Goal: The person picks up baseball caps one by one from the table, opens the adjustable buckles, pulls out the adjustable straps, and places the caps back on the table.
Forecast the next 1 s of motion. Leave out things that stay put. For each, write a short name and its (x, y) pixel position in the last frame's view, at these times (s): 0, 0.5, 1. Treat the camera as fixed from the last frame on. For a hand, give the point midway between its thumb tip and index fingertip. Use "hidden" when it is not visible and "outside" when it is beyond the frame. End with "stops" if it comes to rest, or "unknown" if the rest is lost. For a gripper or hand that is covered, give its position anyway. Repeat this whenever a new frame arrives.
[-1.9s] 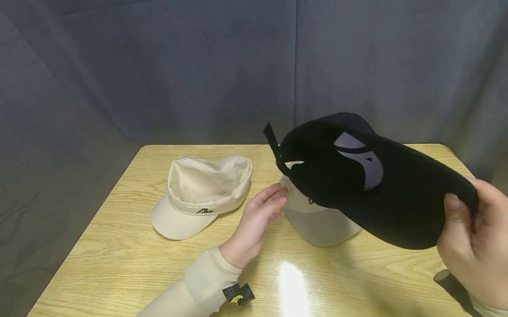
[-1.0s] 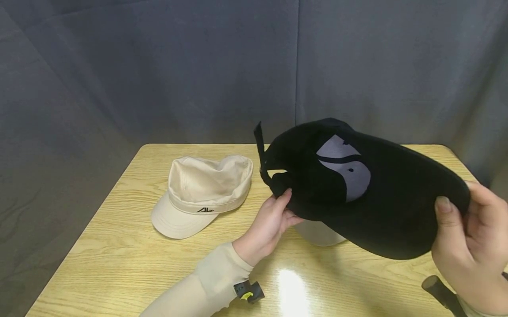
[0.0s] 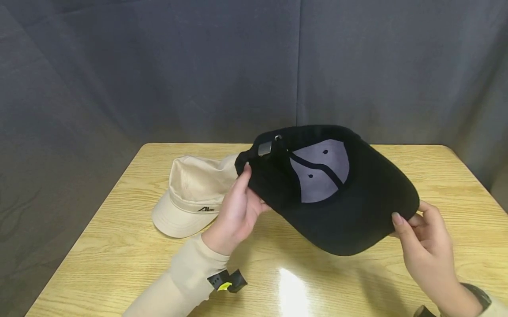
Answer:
black baseball cap: (329, 185) (317, 187) (318, 190)
right hand: (390, 204) (382, 190) (355, 164)

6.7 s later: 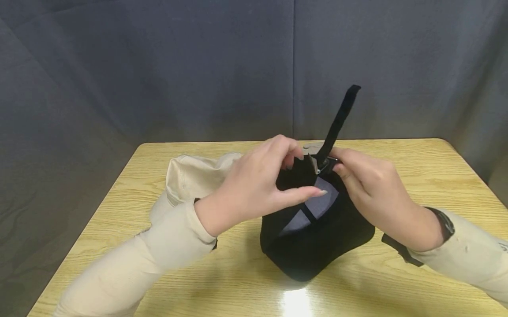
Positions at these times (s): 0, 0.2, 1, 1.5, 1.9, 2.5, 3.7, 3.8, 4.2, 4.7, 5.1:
black baseball cap: hidden (313, 214) (305, 218) (305, 220) (309, 217) (310, 218) (313, 214) stops

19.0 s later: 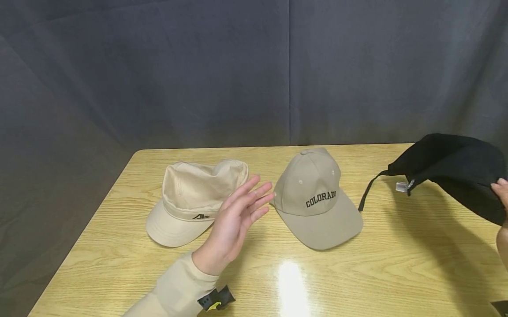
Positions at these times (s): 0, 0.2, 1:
black baseball cap: hidden (450, 169) (424, 174)

